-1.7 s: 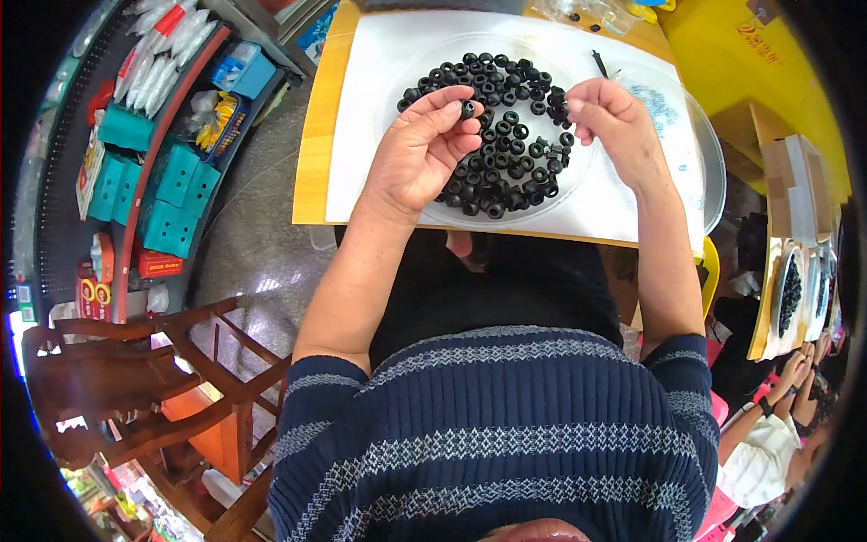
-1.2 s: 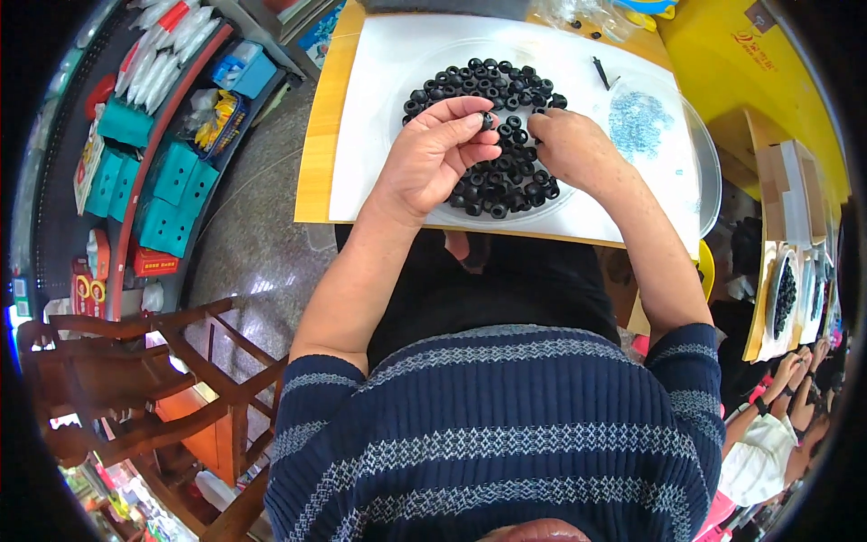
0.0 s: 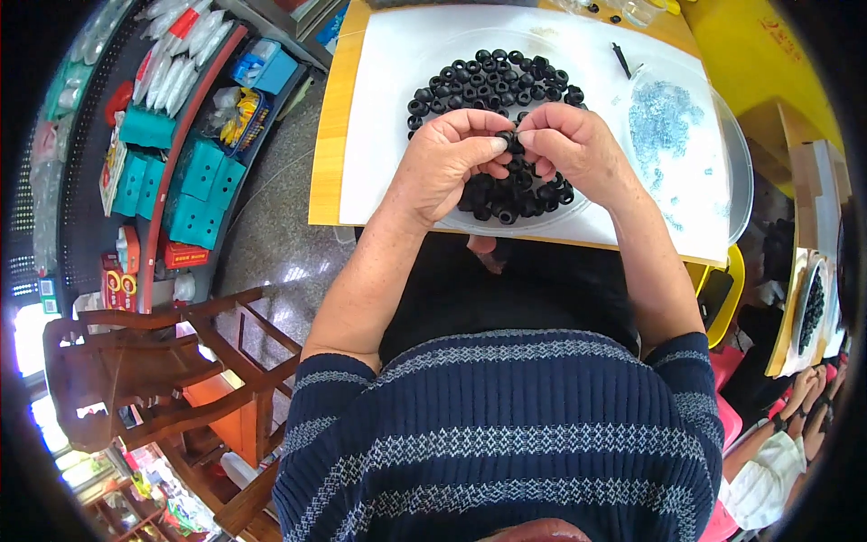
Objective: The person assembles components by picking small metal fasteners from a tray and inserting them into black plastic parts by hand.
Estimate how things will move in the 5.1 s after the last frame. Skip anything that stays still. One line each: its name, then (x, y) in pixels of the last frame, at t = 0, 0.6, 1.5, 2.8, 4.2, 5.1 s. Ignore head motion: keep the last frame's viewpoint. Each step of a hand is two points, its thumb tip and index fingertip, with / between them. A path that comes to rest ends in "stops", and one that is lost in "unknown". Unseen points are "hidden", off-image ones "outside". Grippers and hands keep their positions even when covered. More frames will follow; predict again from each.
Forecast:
left hand: (505, 136)/(511, 122) (501, 135)/(511, 124) (504, 136)/(510, 124) (496, 117)/(493, 106) (490, 125)/(502, 124) (535, 25)/(526, 27)
right hand: (531, 132)/(525, 138) (532, 132)/(528, 142) (525, 135)/(526, 141) (505, 137)/(526, 128) (727, 192)/(725, 186) (709, 162)/(709, 155)

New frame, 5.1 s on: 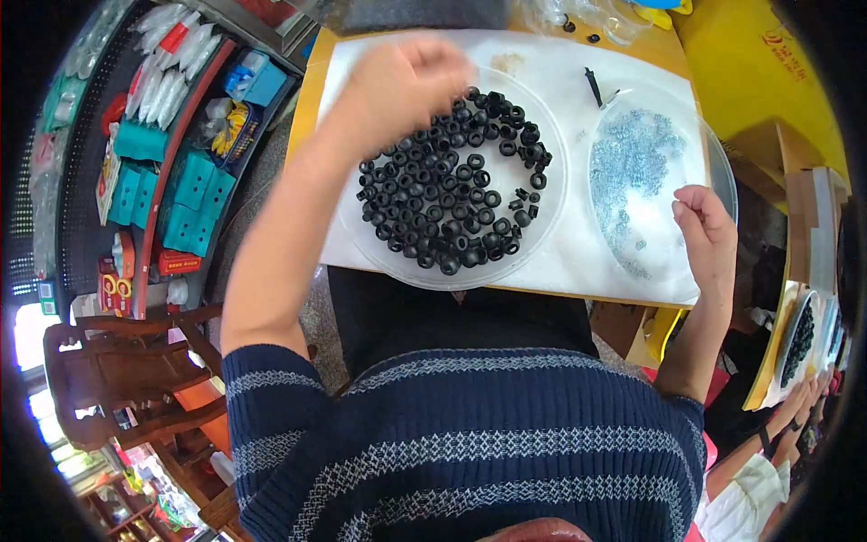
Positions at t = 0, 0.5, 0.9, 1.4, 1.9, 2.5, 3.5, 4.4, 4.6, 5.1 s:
round black plastic shell: hidden (502, 157) (466, 188) (460, 183) (469, 190) (406, 177) (420, 185) (434, 194) (438, 195) (449, 198)
small metal spring: hidden (571, 174) (507, 191) (491, 188) (476, 188) hidden hidden hidden hidden hidden
left hand: (472, 66)/(468, 66) (505, 161)/(511, 142) (456, 182)/(479, 163) (452, 171)/(463, 162) (456, 178)/(472, 166) (395, 170)/(413, 152) (414, 183)/(428, 162) (422, 184)/(436, 172) (427, 186)/(441, 170) (440, 192)/(450, 175)
right hand: (682, 203)/(683, 195) (588, 182)/(581, 163) (525, 191)/(516, 176) (508, 193)/(500, 178) (489, 192)/(488, 181) (561, 154)/(560, 150) (531, 186)/(524, 174) (466, 201)/(460, 187) (473, 189)/(465, 182) (470, 194)/(464, 183)

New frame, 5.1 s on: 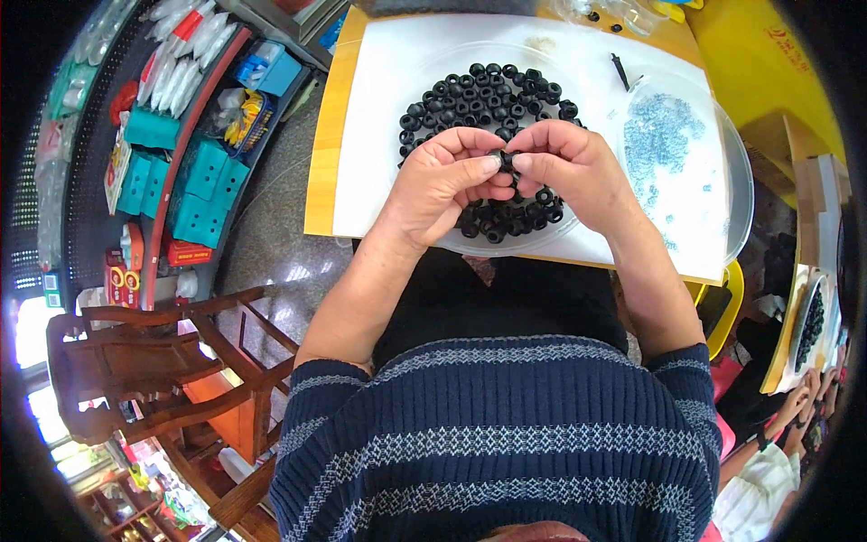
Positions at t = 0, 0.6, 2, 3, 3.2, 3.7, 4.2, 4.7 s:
left hand: (494, 155)/(501, 140) (501, 157)/(502, 140) (498, 144)/(511, 147) (472, 119)/(489, 128) outside (489, 116)/(488, 115) (553, 165)/(559, 151) (558, 163)/(563, 144)
right hand: (524, 157)/(515, 148) (519, 144)/(520, 150) (496, 157)/(517, 146) (613, 133)/(620, 102) (740, 170)/(739, 162) (712, 188)/(705, 177) (700, 212)/(696, 201) (722, 209)/(721, 201)

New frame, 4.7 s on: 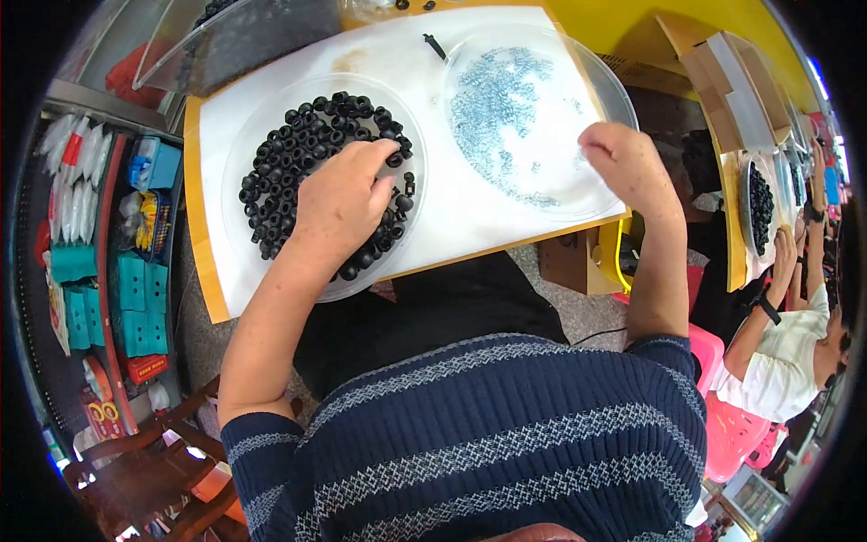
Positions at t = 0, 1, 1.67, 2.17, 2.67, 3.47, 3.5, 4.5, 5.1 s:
round black plastic shell: (394, 159) (333, 186) (331, 187) (328, 193) (350, 196) (291, 200) (293, 201) (319, 205) (352, 196)
small metal spring: hidden hidden hidden (559, 146) (335, 186) hidden hidden hidden hidden
left hand: (391, 175)/(391, 154) (323, 189)/(336, 165) (322, 185)/(335, 161) (318, 193)/(329, 168) (336, 200)/(337, 164) (280, 203)/(283, 182) (281, 204)/(283, 185) (307, 209)/(301, 181) (334, 204)/(326, 170)
right hand: (599, 141)/(595, 133) (597, 151)/(594, 145) (589, 148)/(589, 139) (574, 136)/(574, 123) (350, 182)/(346, 175) (403, 108)/(388, 100) (403, 118)/(390, 112) (362, 183)/(351, 170) (356, 187)/(343, 177)

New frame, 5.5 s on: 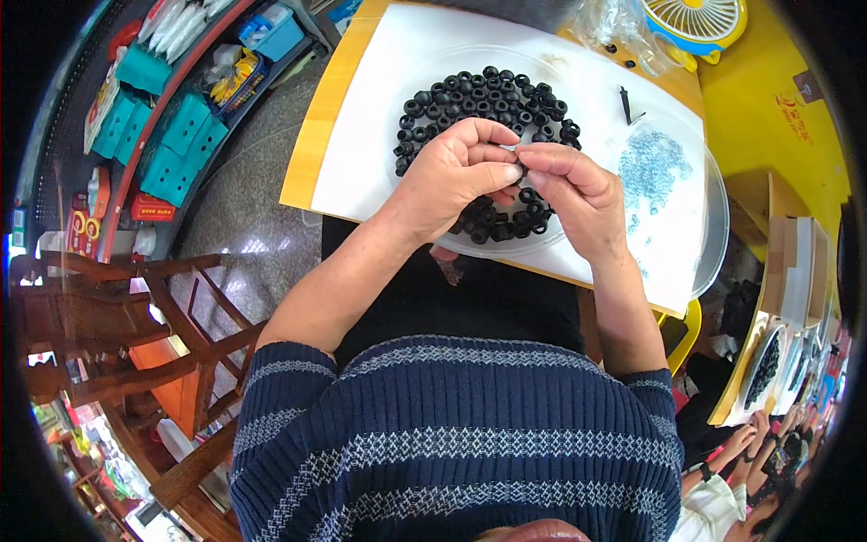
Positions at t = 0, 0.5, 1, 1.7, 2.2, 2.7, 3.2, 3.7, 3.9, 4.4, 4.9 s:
round black plastic shell: (519, 172) (523, 179) (528, 188) (521, 182) (494, 157) (496, 162) (504, 170) (508, 173) stops
small black plastic plunger: hidden hidden hidden hidden hidden hidden (547, 160) (517, 168) (519, 169) (523, 170) hidden
left hand: (516, 166)/(516, 134) (522, 180)/(519, 135) (521, 199)/(531, 175) (513, 193)/(520, 173) (495, 161)/(501, 145) (491, 157)/(503, 148) (505, 169)/(516, 157) stops
right hand: (539, 171)/(530, 158) (539, 156)/(503, 188) (551, 183)/(520, 191) (552, 158)/(509, 185) (609, 147)/(588, 142) (570, 157)/(565, 151) (560, 161)/(554, 148) (529, 176)/(529, 158) (527, 172)/(531, 161) (535, 167)/(532, 156) (530, 166)/(527, 141)

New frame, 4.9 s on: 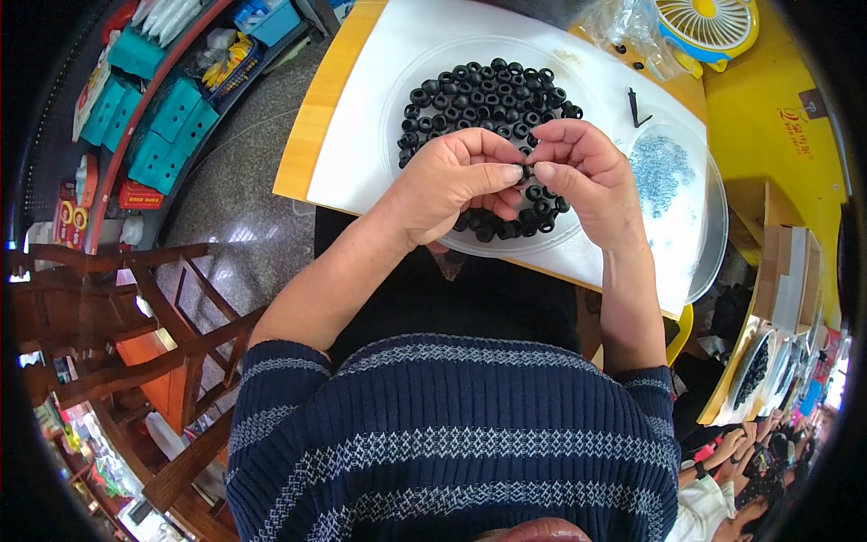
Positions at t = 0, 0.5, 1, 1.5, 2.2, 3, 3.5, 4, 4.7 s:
round black plastic shell: (524, 172) (514, 164) (506, 146) (497, 138) (519, 157) (515, 157) (516, 176) (524, 176) (492, 167)
left hand: (519, 165)/(525, 157) (514, 162)/(509, 147) (498, 133)/(483, 119) (491, 132)/(477, 117) (509, 147)/(517, 154) (507, 145)/(513, 152) (515, 164)/(518, 170) (525, 162)/(523, 173) (488, 152)/(497, 160)
right hand: (542, 164)/(539, 137) (528, 166)/(528, 139) (514, 163)/(518, 117) (493, 157)/(509, 112) (518, 166)/(537, 148) (512, 168)/(539, 166) (515, 185)/(541, 181) (519, 188)/(547, 181) (508, 190)/(516, 143)

